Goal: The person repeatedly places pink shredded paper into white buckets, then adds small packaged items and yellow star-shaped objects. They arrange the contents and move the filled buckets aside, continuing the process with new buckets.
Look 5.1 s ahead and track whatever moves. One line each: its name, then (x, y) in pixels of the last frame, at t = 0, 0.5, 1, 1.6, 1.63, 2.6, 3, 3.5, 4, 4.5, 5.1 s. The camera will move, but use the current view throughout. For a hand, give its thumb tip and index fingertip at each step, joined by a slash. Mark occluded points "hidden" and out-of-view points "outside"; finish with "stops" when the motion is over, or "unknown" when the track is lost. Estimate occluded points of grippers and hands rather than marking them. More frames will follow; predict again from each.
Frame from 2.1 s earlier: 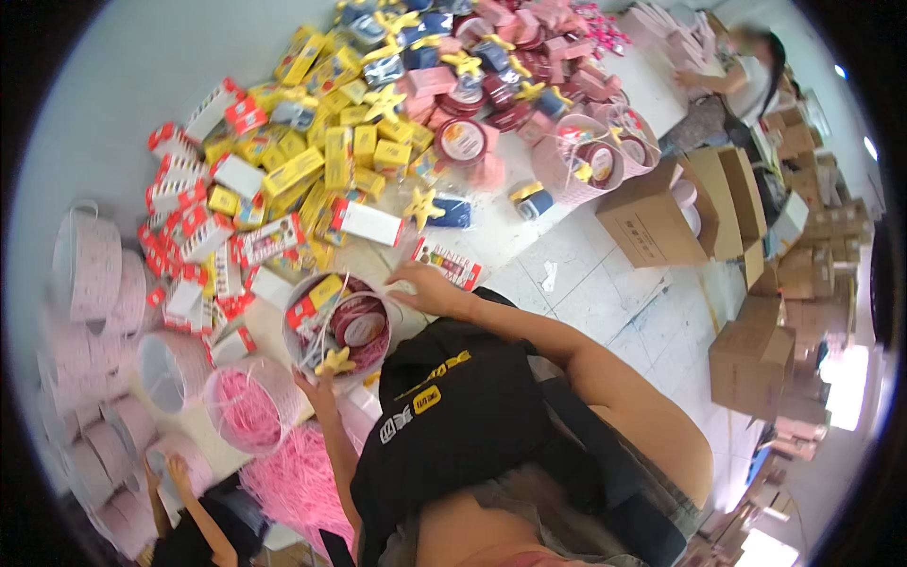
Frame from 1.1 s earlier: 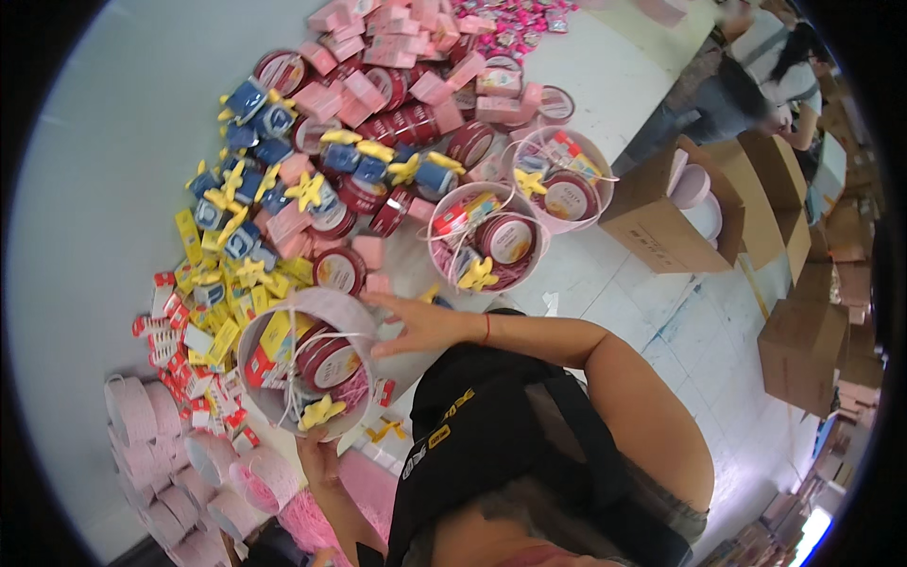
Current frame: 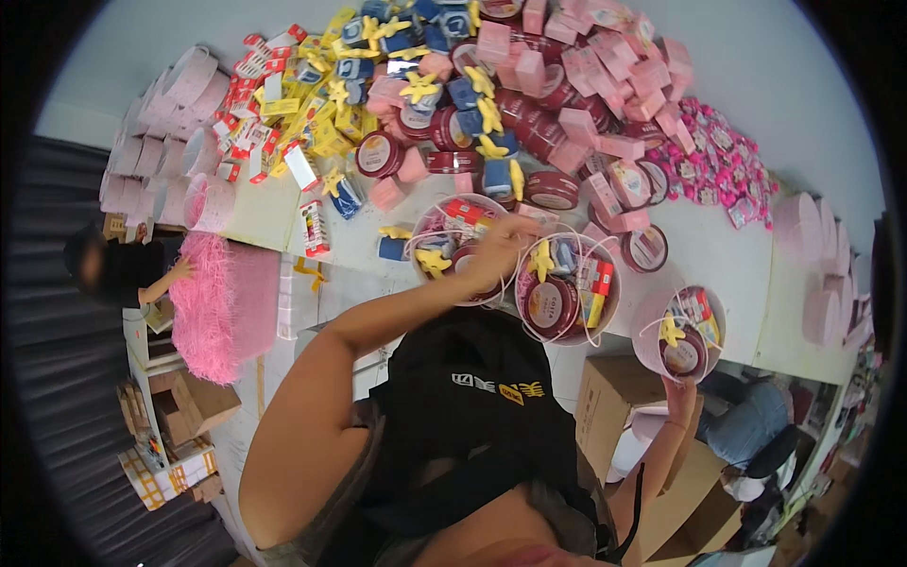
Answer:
pale pink gift bucket: (680, 333) (697, 305) stops
small pink carton: hidden hidden (468, 166) (649, 309) (658, 314) (694, 344) (706, 330) (691, 325) (699, 330) stops
pink pouch with magenta cap: hidden hidden hidden hidden hidden hidden hidden hidden hidden (695, 191) (722, 353)
left hand: (534, 239)/(538, 230) (468, 180)/(439, 182) (445, 162)/(431, 165) (579, 285)/(585, 277) (576, 285)/(582, 278) (607, 336)/(611, 317) (578, 317)/(582, 311) (581, 323)/(586, 316) (568, 308)/(573, 303) (555, 277)/(557, 273) (721, 357)/(722, 343)
right hand: (683, 377)/(685, 357) (696, 365)/(693, 358) (611, 350)/(614, 345) (619, 313)/(635, 282) (628, 318)/(643, 285) (679, 339)/(694, 335) (697, 315)/(710, 304) (677, 324)/(687, 306) (688, 270)/(690, 268) (677, 193)/(689, 187) (731, 361)/(718, 359)

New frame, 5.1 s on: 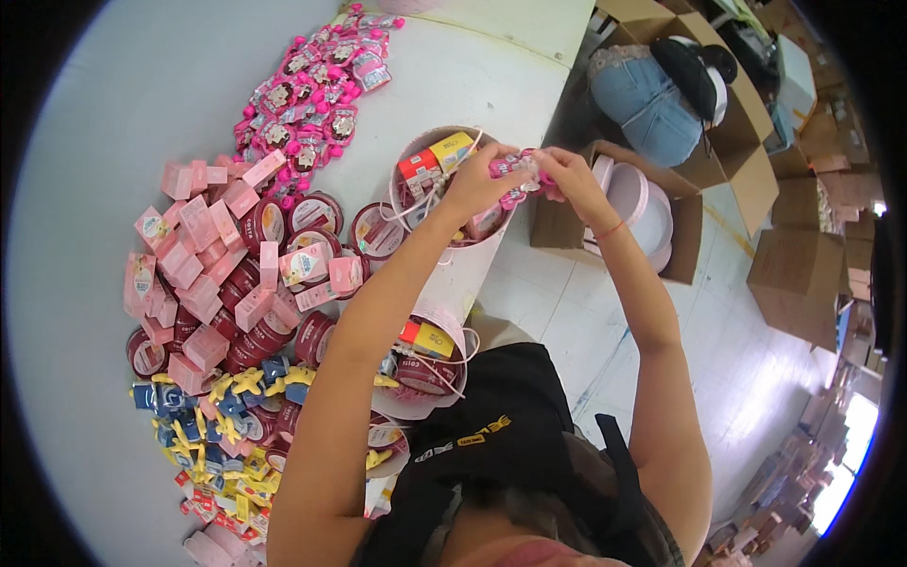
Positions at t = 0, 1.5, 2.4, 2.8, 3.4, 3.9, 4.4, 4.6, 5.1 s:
pale pink gift bucket: (451, 187) (451, 187) (451, 187) (453, 189) (439, 87) stops
pink pouch with magenta cap: (519, 170) (486, 156) (485, 154) (485, 154) hidden hidden hidden hidden hidden
red and white candy box: (342, 506) (342, 506) (342, 506) (342, 506) (342, 506) (338, 507) (324, 515) (329, 529) (314, 530)
left hand: (526, 169)/(512, 153) (489, 178)/(478, 162) (489, 183)/(480, 164) (372, 285)/(362, 266) (387, 486)/(383, 483) (346, 495)/(341, 500) (323, 518)/(329, 514) (323, 532)/(337, 512) (327, 552)/(321, 564)
right hand: (535, 151)/(532, 165) (490, 148)/(490, 139) (506, 153)/(504, 147) (507, 173)/(526, 147) (452, 205)/(443, 199) (479, 315)/(473, 311) (346, 474)/(331, 459) (345, 535)/(315, 521) (313, 523)/(309, 513)

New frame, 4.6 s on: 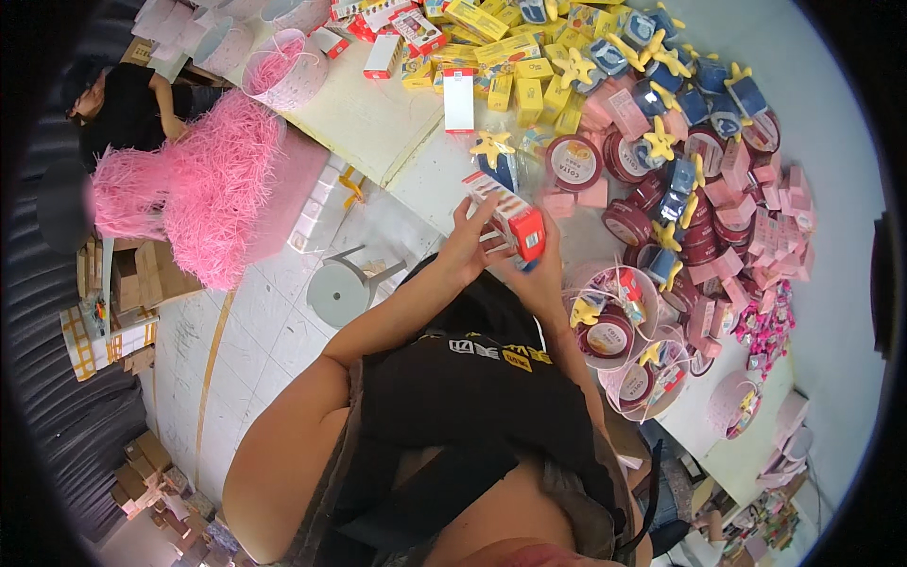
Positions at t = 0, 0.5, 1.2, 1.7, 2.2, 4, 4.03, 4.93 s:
red and white candy box: (505, 217) (445, 138) (376, 60) (329, 75) (338, 82) (312, 62) stops
pale pink bucket with shredded paper: (283, 69) (286, 68) (368, 121) (359, 109) stops
left hand: (489, 195)/(474, 198) (304, 93)/(284, 79) (345, 128)/(356, 109) (338, 118)/(340, 111) (360, 107)/(367, 86) (337, 52)/(345, 45) (339, 55)/(347, 48) (348, 49)/(359, 35)
right hand: (504, 252)/(537, 210) (497, 176)/(508, 171) (432, 94)/(457, 84) (358, 102)/(371, 86) (387, 86)/(406, 77) (351, 62)/(384, 36) (355, 64)/(388, 40) (398, 57)/(414, 52)

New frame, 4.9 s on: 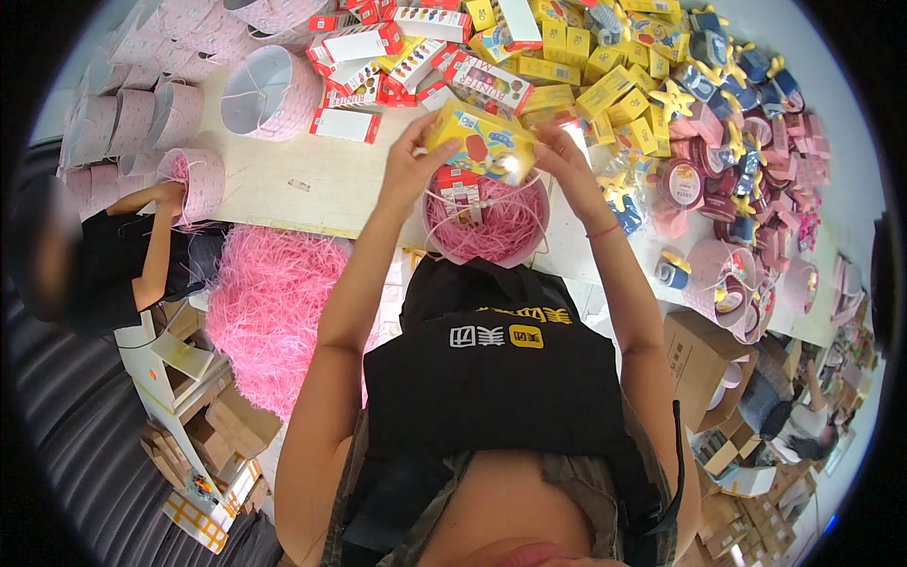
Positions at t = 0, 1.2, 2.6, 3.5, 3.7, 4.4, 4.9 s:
red and white candy box: (459, 191) (468, 180) (472, 172) stops
yellow snack box: (482, 142) (506, 154) (511, 180) stops
blue toy with yellow star: hidden hidden hidden (686, 81) (710, 89) (503, 228) (466, 223)
left hand: (461, 149)/(446, 118) (463, 178)/(460, 154) (446, 203)/(447, 185) (472, 201)/(476, 187) (468, 207)/(471, 194) (463, 210)/(458, 182) (454, 231)/(458, 204)
right hand: (538, 146)/(533, 126) (514, 166)/(516, 114) (706, 139)/(725, 136) (693, 85)/(686, 93) (702, 102)/(703, 103) (516, 246)/(519, 209) (465, 234)/(463, 211)

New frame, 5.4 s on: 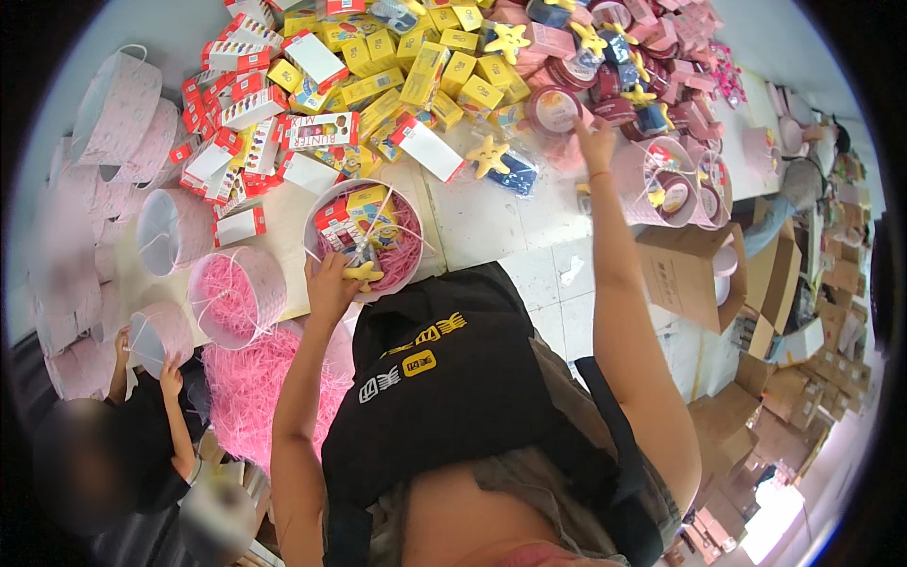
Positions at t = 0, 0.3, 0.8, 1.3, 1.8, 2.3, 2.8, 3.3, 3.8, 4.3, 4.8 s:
pale pink bucket with shredded paper: (364, 238) (364, 238) (364, 238) (364, 238) (364, 238) (364, 238) (364, 238) (363, 249) (363, 246) (392, 249) (531, 235)
round dark red tin: (556, 112) (547, 106) (400, 225) (380, 255) (396, 253) (399, 252) (400, 242) (640, 178) stops
blue toy with yellow star: (585, 198) (585, 198) (585, 198) (585, 198) (585, 198) (585, 198) (585, 198) (585, 198) (585, 198) (585, 198) (639, 240)
left hand: (359, 283)/(348, 265) (367, 279)/(345, 262) (368, 275)/(348, 255) (359, 268)/(342, 250) (348, 255)/(339, 250) (361, 281)/(347, 253) (357, 248)/(350, 237) (361, 279)/(355, 272) (314, 256)/(312, 248) (345, 260)/(353, 260) (491, 241)/(476, 234)
right hand: (566, 118)/(580, 115) (548, 120)/(576, 106) (432, 222)/(414, 185) (377, 262)/(354, 245) (388, 252)/(362, 234) (393, 254)/(369, 238) (403, 259)/(379, 241) (408, 261)/(403, 243) (383, 247)/(384, 231) (547, 206)/(571, 202) (634, 240)/(641, 234)

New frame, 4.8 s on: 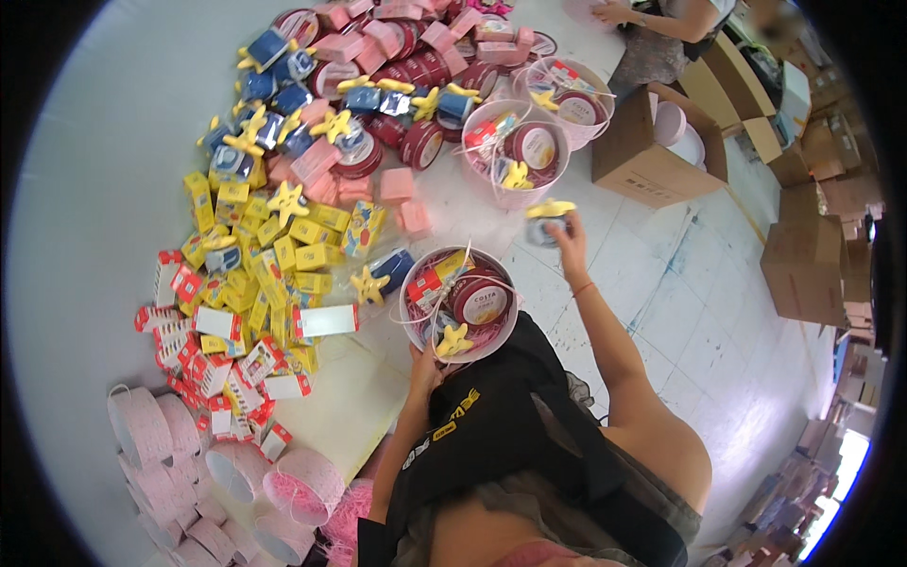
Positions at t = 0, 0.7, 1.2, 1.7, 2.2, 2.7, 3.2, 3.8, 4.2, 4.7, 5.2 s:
pale pink bucket with shredded paper: (458, 303) (471, 221) (469, 180) (477, 179) stops
blue toy with yellow star: (548, 223) (621, 130) (631, 111) (426, 253) (357, 223) (352, 232) stops
pale pink bucket with shredded paper: (302, 486) (302, 486) (302, 486) (302, 486) (308, 482) (322, 433) (327, 431) (320, 438) stops
red and white candy box: hidden hidden hidden hidden (272, 340) (269, 342) (297, 422) (324, 421) (333, 429) (325, 425) (327, 423)
yellow snack box: hidden hidden hidden hidden hidden hidden hidden (264, 297) (279, 265) (253, 404) (262, 420)
left hand: (431, 336)/(423, 334) (440, 261)/(438, 257) (435, 227)/(437, 231) (393, 313)/(421, 300) (328, 506)/(327, 525) (356, 463)/(348, 469) (357, 446)/(342, 437) (320, 435)/(298, 431) (325, 441)/(304, 437) (319, 436)/(298, 432) (320, 436)/(301, 433)
right hand: (546, 225)/(553, 209) (634, 126)/(619, 121) (642, 110)/(633, 109) (449, 282)/(442, 208) (370, 242)/(369, 217) (281, 348)/(255, 328) (303, 451)/(283, 422) (331, 443)/(315, 415) (287, 273)/(308, 241) (285, 397)/(273, 376) (290, 409)/(280, 392)

